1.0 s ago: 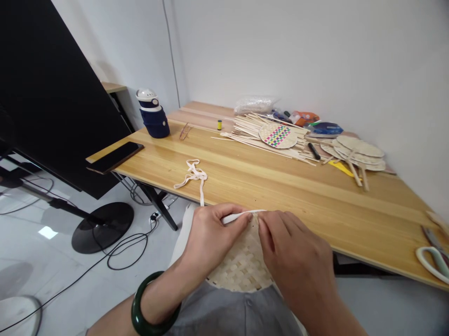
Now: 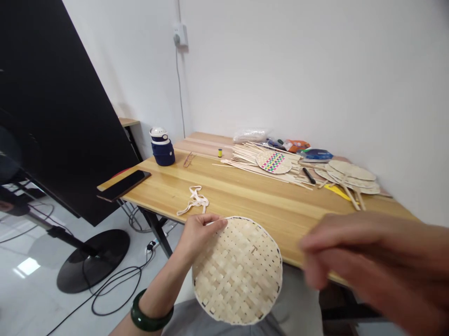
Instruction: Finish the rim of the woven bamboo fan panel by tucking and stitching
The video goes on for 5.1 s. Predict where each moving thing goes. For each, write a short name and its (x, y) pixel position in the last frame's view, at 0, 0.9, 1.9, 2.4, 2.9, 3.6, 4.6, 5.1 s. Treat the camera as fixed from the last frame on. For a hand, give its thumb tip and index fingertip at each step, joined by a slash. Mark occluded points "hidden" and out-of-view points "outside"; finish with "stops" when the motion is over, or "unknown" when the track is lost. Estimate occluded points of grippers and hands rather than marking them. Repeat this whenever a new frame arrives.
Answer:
woven bamboo fan panel: (237, 271) (273, 306) (260, 289) (248, 203) (242, 161) (271, 221) (268, 211) (268, 224)
white fabric binding tape: (198, 202) (206, 203) (197, 201) (200, 199) (203, 198) (208, 189) (216, 184) (215, 185)
sewing needle with thread: (300, 247) (264, 249) hidden hidden hidden (274, 182) hidden hidden
left hand: (230, 221)/(226, 229) (266, 255)/(263, 261) (238, 225)/(233, 231) unknown
right hand: (289, 256)/(277, 264) (263, 246)/(270, 257) unknown

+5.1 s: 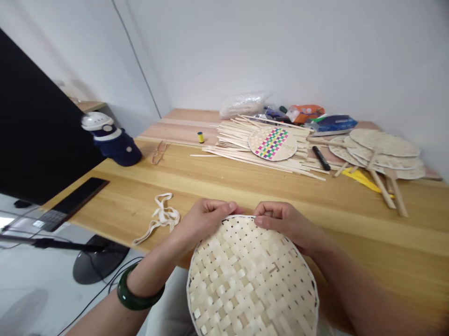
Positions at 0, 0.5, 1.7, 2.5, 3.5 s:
woven bamboo fan panel: (251, 283) outside outside outside outside
white fabric binding tape: (164, 217) (145, 242) (118, 271) (120, 270) (101, 287)
sewing needle with thread: hidden (231, 301) hidden hidden outside
left hand: (240, 206)/(243, 219) (227, 289)/(228, 299) outside outside outside
right hand: (253, 223)/(259, 225) (226, 316)/(242, 311) outside outside outside

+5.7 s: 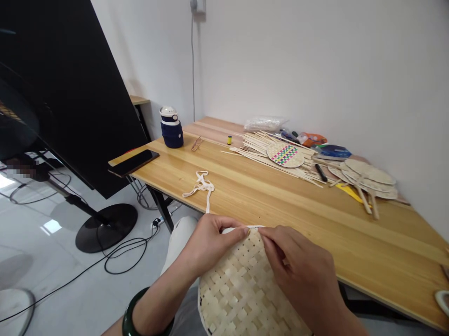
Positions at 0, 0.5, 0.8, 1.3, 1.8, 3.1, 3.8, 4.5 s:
woven bamboo fan panel: (247, 289) (245, 291) (247, 288) (248, 289) (248, 291) (241, 268) (249, 278) (242, 270)
sewing needle with thread: hidden hidden hidden hidden (253, 234) (276, 252) (249, 234) (247, 226)
left hand: (251, 229)/(251, 242) (249, 231)/(251, 243) (250, 230)/(251, 242) (250, 230)/(251, 243) (250, 235)/(258, 243) (235, 221)/(237, 233) (246, 240)/(249, 248) (247, 240)/(251, 243)
right hand: (269, 236)/(265, 246) (268, 238)/(264, 248) (268, 235)/(265, 249) (269, 237)/(261, 243) (263, 237)/(260, 254) (269, 252)/(254, 257) (251, 230)/(257, 244) (248, 221)/(254, 227)

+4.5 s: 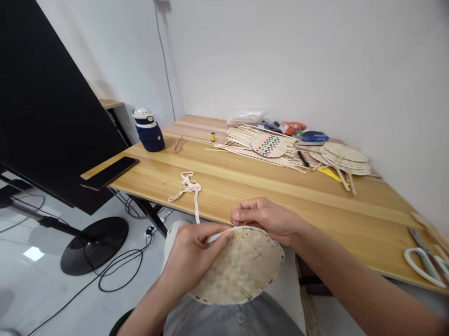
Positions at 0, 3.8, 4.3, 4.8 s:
woven bamboo fan panel: (236, 265) (254, 207) stops
navy and white flip-lid bottle: (149, 131) (149, 131) (146, 133) (155, 140)
left hand: (233, 237)/(238, 239) (160, 125)/(127, 118) (157, 128)/(129, 119) (161, 132)/(145, 125)

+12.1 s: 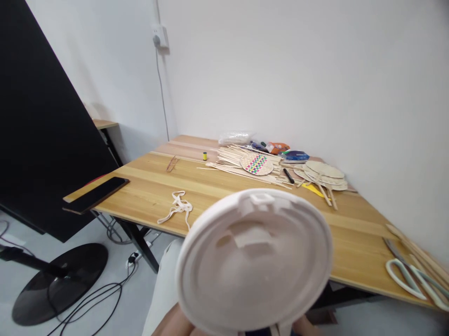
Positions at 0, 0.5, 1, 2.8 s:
navy and white flip-lid bottle: hidden (235, 276) (222, 282) hidden

